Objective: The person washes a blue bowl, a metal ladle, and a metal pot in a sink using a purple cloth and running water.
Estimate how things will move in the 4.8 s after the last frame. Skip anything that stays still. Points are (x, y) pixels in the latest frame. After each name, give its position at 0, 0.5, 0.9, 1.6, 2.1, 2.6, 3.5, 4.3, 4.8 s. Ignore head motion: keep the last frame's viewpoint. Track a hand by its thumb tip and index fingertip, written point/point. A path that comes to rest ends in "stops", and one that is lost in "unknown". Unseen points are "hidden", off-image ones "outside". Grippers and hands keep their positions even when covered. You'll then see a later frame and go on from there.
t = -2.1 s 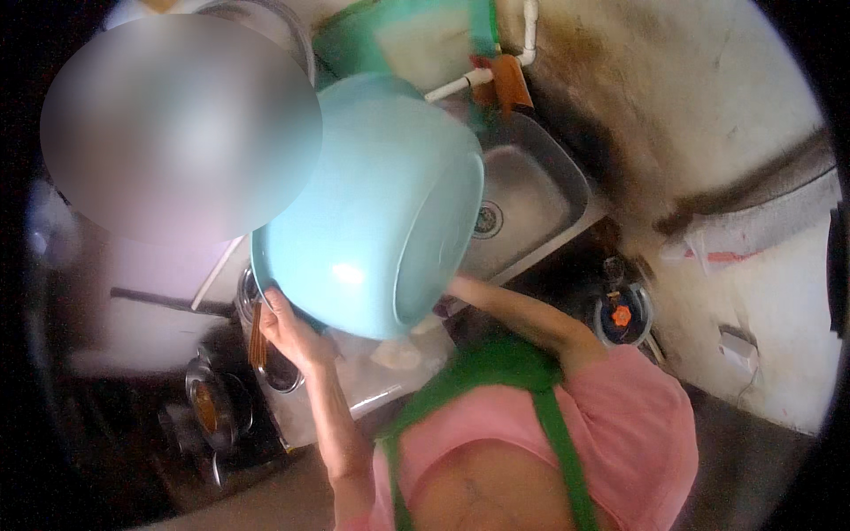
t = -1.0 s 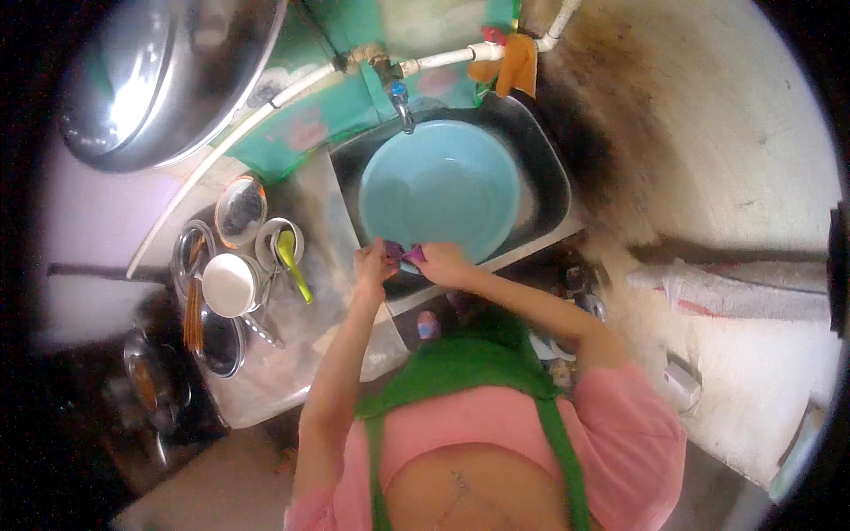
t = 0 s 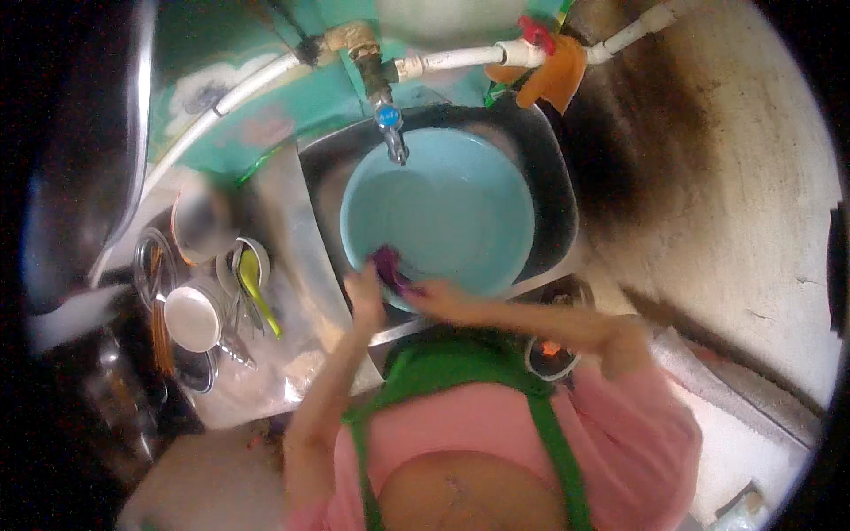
light blue plastic bowl: (437, 218) (422, 214) (423, 210) (428, 211) (426, 203) (417, 202) (397, 218) (394, 205) (384, 210)
purple cloth: (390, 269) (460, 247) (414, 256) (435, 178) (422, 202) (390, 215) (319, 202) (359, 133) (353, 143)
left hand: (370, 259)/(372, 262) (358, 263)/(353, 253) (359, 255)/(352, 246) (364, 254)/(356, 253) (359, 246)/(354, 238) (349, 237)/(340, 221) (314, 256)/(308, 236) (296, 220)/(288, 211) (304, 246)/(295, 223)
right hand: (411, 299)/(409, 301) (469, 259)/(457, 251) (421, 283)/(413, 274) (445, 188)/(436, 175) (393, 181)/(390, 174) (387, 227)/(384, 218) (271, 173)/(290, 176) (261, 147)/(268, 145) (254, 166)/(264, 155)

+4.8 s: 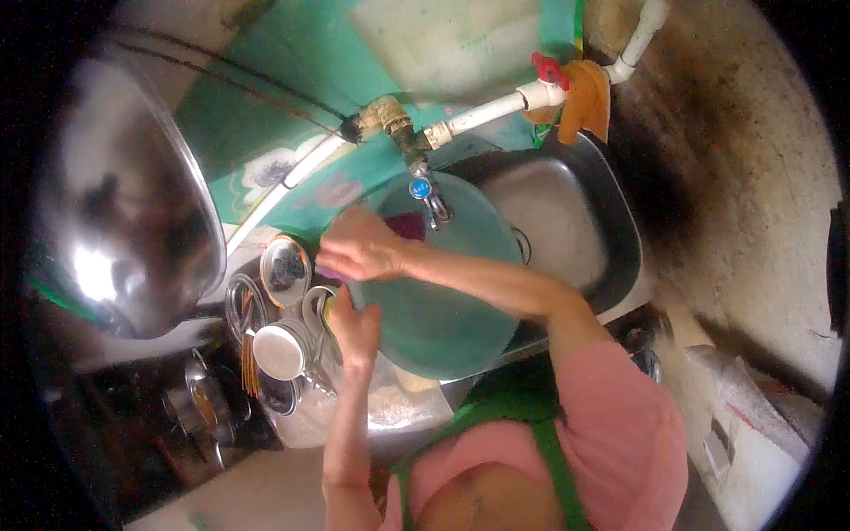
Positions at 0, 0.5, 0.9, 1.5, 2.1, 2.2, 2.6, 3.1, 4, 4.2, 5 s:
light blue plastic bowl: (433, 279) (416, 292) (443, 280) (428, 303) (416, 281) (419, 283) (445, 296) (490, 265) (480, 282) (476, 298) (505, 296)
purple cloth: (402, 228) (333, 235) (334, 250) (461, 241) (461, 336) (461, 345) (512, 288) (546, 224) (540, 289) (514, 320) (468, 342)
left hand: (370, 308)/(364, 290) (358, 329)/(352, 310) (364, 289)/(351, 280) (358, 345)/(351, 323) (431, 374)/(427, 364) (440, 377)/(434, 368) (413, 379)/(405, 362) (417, 284)/(411, 269) (434, 323)/(430, 312) (435, 347)/(432, 340) (462, 343)/(458, 338)
right hand: (328, 252)/(336, 242) (325, 221)/(334, 215) (325, 234)/(342, 229) (475, 204)/(476, 190) (455, 351)/(448, 348) (454, 357)/(451, 352) (518, 255)/(526, 248) (500, 195)/(500, 159) (536, 295)/(563, 264) (521, 330)/(510, 303) (481, 365)/(482, 356)

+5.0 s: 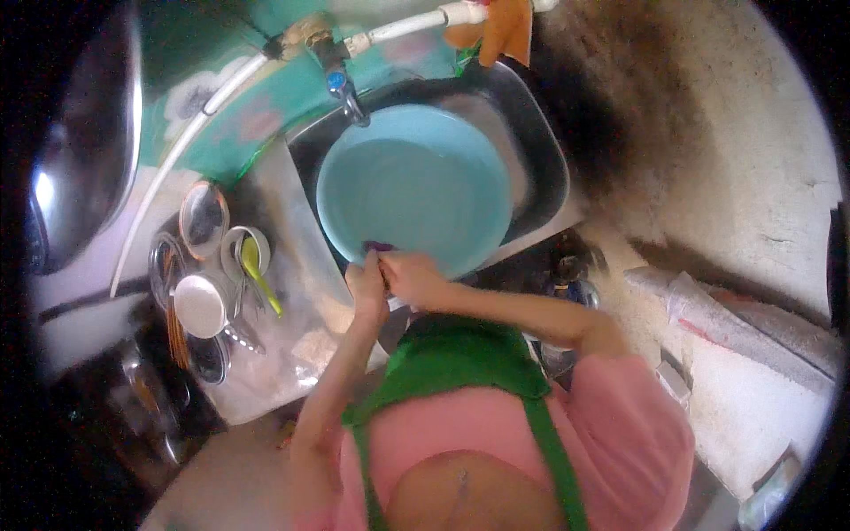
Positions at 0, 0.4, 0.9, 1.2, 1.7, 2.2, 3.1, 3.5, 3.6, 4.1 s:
light blue plastic bowl: (414, 194) (413, 180) (411, 176) (409, 168) (421, 166) (416, 166) (423, 164) (425, 167) (420, 169) (376, 216)
purple cloth: (379, 250) (381, 252) (365, 166) (464, 225) (456, 178) (466, 199) (415, 190) (442, 269) (374, 249) (494, 149)
left hand: (372, 249)/(367, 248) (372, 242)/(359, 240) (344, 206)/(340, 194) (349, 213)/(340, 209) (370, 216)/(363, 211) (364, 211)/(357, 206) (368, 212)/(357, 212) (365, 217)/(354, 222) (360, 224)/(349, 230) (317, 279)/(312, 270)
right hand: (397, 274)/(396, 265) (401, 257)/(398, 250) (382, 134)/(378, 134) (459, 210)/(460, 209) (448, 147)/(443, 141) (455, 169)/(448, 172) (400, 147)/(396, 143) (425, 242)/(430, 239) (388, 248)/(393, 251) (500, 160)/(498, 143)

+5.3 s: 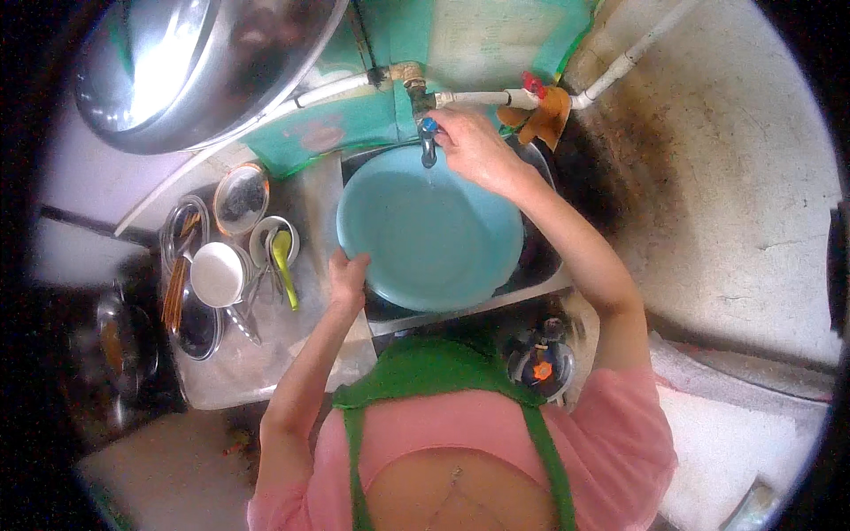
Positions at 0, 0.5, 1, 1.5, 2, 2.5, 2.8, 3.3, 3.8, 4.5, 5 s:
light blue plastic bowl: (429, 228) (423, 228) (424, 225) (436, 214) (436, 203) (446, 206) (431, 214) (429, 214) (452, 202) (427, 197) (451, 184)
left hand: (366, 260)/(364, 246) (364, 252)/(358, 244) (370, 200)/(362, 203) (393, 234)/(380, 229) (389, 226)/(386, 230) (398, 237)/(391, 234) (385, 250)/(380, 245) (383, 246)/(383, 241) (401, 245)/(388, 240) (398, 221)/(390, 214) (415, 246)/(407, 238)
right hand: (439, 140)/(434, 124) (414, 158)/(417, 162) (476, 290)/(461, 278) (436, 290)/(427, 277) (383, 215)/(383, 193) (406, 167)/(403, 157) (498, 216)/(503, 203) (483, 159)/(495, 161) (516, 207)/(525, 197) (473, 189)/(477, 183) (501, 151)/(507, 140)

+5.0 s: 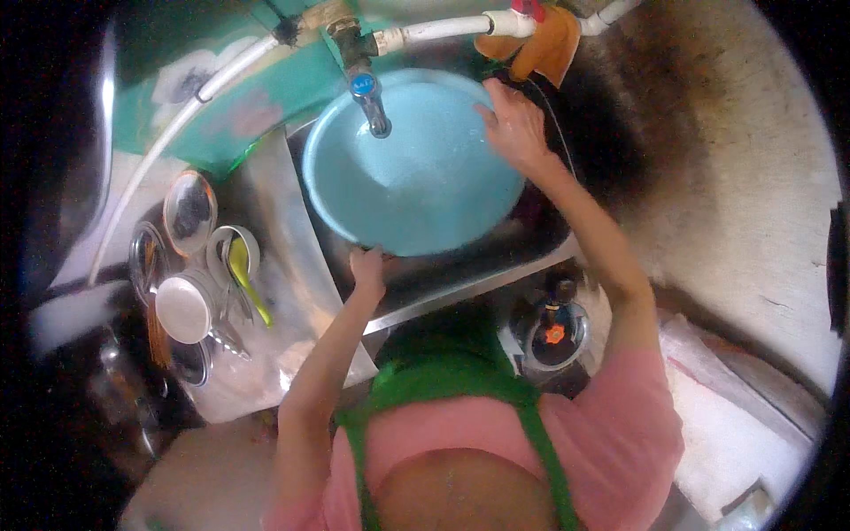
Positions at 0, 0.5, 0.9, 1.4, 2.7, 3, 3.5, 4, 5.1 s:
light blue plastic bowl: (414, 163) (491, 169) (449, 216) (358, 243) (428, 195) (407, 188) (398, 180) (412, 181) (311, 289)
left hand: (383, 247)/(372, 236) (510, 317)/(488, 260) (341, 306)/(345, 299) (222, 385)/(221, 364) (344, 257)/(321, 233) (326, 266)/(311, 269) (307, 238)/(320, 224) (315, 263)/(321, 253) (269, 415)/(261, 360)
right hand: (481, 108)/(489, 90) (459, 92)/(445, 71) (442, 105)/(485, 129) (441, 206)/(446, 188) (434, 223)/(418, 156) (501, 223)/(506, 185) (490, 171)/(491, 154) (522, 216)/(519, 204) (460, 198)/(468, 193)

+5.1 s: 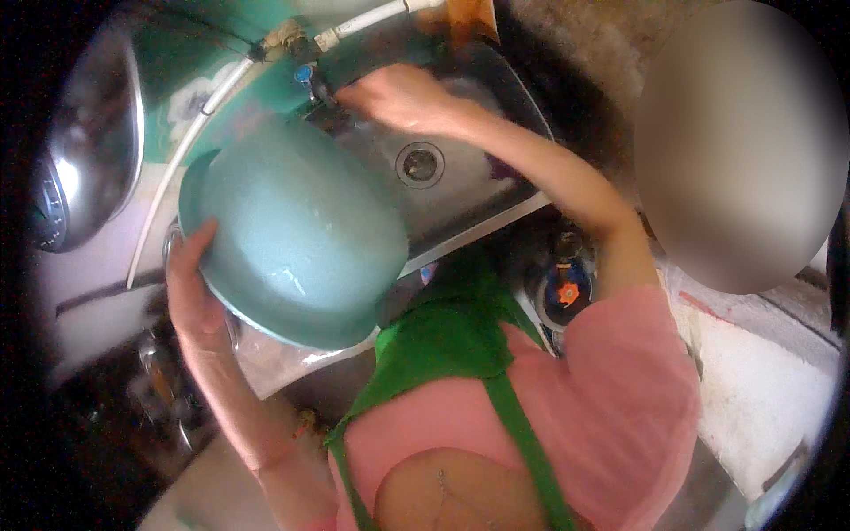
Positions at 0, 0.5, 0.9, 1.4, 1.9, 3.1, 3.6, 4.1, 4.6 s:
light blue plastic bowl: (295, 232) (373, 258) (403, 185) (419, 179) (478, 182) (588, 299) stops
purple cloth: (502, 165) (502, 165) hidden hidden hidden (481, 168) (379, 170) (332, 175) (314, 145)
left hand: (201, 226)/(212, 210) (328, 270)/(329, 225) (369, 286)/(384, 266) (330, 321)/(306, 294) (319, 389)/(322, 374) (353, 378)/(357, 365) (282, 292)/(306, 282) (282, 167)/(290, 167) (284, 136)/(282, 123)
right hand: (343, 107)/(366, 110) (460, 139)/(455, 158) (492, 165)/(485, 146) (498, 201)/(495, 157) (561, 323)/(577, 286) (487, 224)/(483, 208) (367, 166)/(373, 166) (313, 174)/(318, 168) (278, 82)/(269, 55)

